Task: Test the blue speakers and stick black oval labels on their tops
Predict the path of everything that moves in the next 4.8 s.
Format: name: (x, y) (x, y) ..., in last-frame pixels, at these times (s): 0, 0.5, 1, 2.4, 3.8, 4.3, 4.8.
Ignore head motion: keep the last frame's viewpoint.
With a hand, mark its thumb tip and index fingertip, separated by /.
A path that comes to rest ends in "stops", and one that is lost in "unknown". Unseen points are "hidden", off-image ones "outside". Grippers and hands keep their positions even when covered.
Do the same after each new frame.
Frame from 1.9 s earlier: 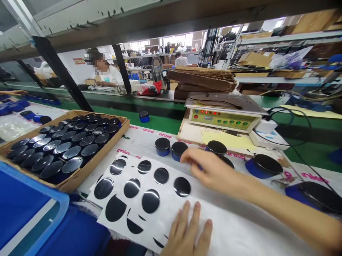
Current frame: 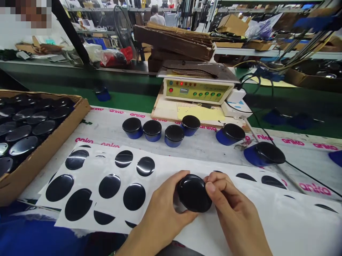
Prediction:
blue speaker with black top: (192, 193) (190, 193) (190, 192) (123, 89) (110, 91) stops
blue speaker with black top: (230, 134) (230, 134) (230, 134) (230, 134) (230, 134) (230, 134) (198, 169)
blue speaker with black top: (264, 154) (264, 154) (264, 154) (276, 153) (252, 142) stops
black oval label: (134, 196) (134, 196) (134, 196) (134, 196) (136, 195) (155, 218) (173, 209)
left hand: (194, 206)/(187, 172) (196, 205)/(187, 173) (195, 205)/(186, 172) (133, 88)/(129, 81) (127, 159)/(137, 157) (143, 161)/(151, 157) (202, 181)/(203, 153)
right hand: (207, 183)/(208, 197) (205, 185)/(207, 196) (203, 185)/(206, 195) (266, 150)/(255, 140) (151, 204)/(142, 197) (166, 215)/(167, 225) unknown

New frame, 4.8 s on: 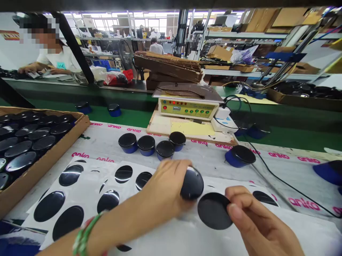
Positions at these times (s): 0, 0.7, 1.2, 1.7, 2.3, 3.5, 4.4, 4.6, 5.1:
blue speaker with black top: (190, 183) (183, 215) (181, 214) (180, 213) (164, 174) (108, 115) stops
blue speaker with black top: (177, 141) (177, 141) (177, 141) (177, 141) (177, 141) (111, 180) (167, 206) stops
black oval label: (161, 226) (182, 212) (180, 212) (179, 211) (162, 169) hidden hidden hidden hidden
black oval label: (143, 181) (143, 181) (143, 181) (143, 181) hidden (137, 184) (160, 203) stops
left hand: (192, 196)/(191, 167) (190, 234)/(174, 181) (189, 228)/(173, 181) (190, 229)/(170, 177) (165, 182)/(174, 160) (94, 177)/(109, 171) (170, 225)/(155, 177) (170, 224)/(155, 177) (172, 220)/(157, 177)

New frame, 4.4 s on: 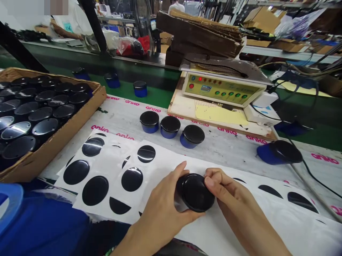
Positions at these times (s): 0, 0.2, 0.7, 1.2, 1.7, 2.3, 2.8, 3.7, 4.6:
blue speaker with black top: (193, 192) (194, 192) (194, 191) (193, 190) (198, 189) (145, 80) (137, 80) stops
blue speaker with black top: (279, 152) (279, 152) (279, 152) (279, 152) (277, 152) (227, 151) (225, 155) (244, 154) (230, 192)
black oval label: (132, 178) (132, 178) (132, 178) (132, 178) (132, 178) (132, 178) (132, 178) (129, 177) (315, 210)
left hand: (196, 211)/(184, 162) (197, 210)/(185, 163) (199, 207)/(187, 164) (200, 204)/(190, 164) (196, 202)/(217, 190) (158, 82)/(153, 78) (163, 130)/(166, 120) (127, 172)/(119, 161) (224, 201)/(242, 168)
right hand: (207, 177)/(213, 195) (206, 178)/(211, 194) (202, 176)/(209, 192) (201, 178)/(208, 190) (271, 148)/(266, 140) (229, 155)/(215, 144) (220, 153)/(212, 146) (174, 207)/(166, 178) (328, 204)/(323, 215)

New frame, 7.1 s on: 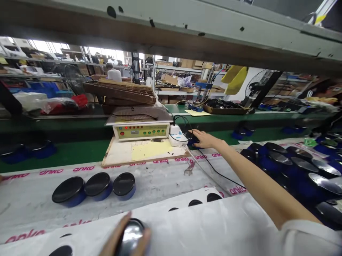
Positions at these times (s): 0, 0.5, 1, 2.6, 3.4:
blue speaker with black top: hidden (74, 147) (53, 154) stops
blue speaker with black top: (124, 186) (124, 186) (124, 186) outside outside
pair of blue speakers: (192, 139) hidden hidden (225, 159) (225, 159)
black oval label: (61, 252) (61, 252) outside (167, 242) outside

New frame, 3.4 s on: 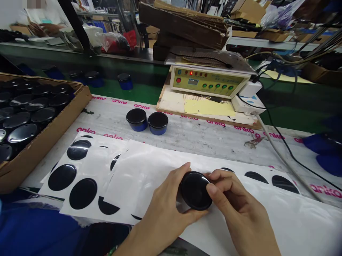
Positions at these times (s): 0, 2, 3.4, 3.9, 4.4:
blue speaker with black top: (194, 191) (131, 83) stops
white label backing sheet: (214, 210) (213, 188) hidden hidden hidden
left hand: (201, 209)/(188, 164) (172, 210)/(183, 174) unknown

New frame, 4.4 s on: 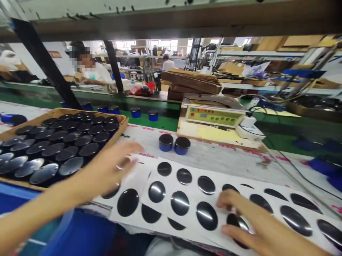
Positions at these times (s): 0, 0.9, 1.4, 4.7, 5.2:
blue speaker with black top: (182, 145) (182, 145) (221, 197) (164, 118) (164, 118)
blue speaker with black top: (166, 142) (166, 142) (166, 142) (206, 189) (222, 199)
black oval label: (296, 220) (276, 212) (267, 209) hidden hidden
black oval label: (238, 229) (238, 229) (238, 229) (252, 231) (247, 203)
left hand: (135, 158)/(142, 151) (193, 173)/(200, 162) (228, 209)/(219, 166) (214, 191)/(210, 169) (232, 212)/(219, 173)

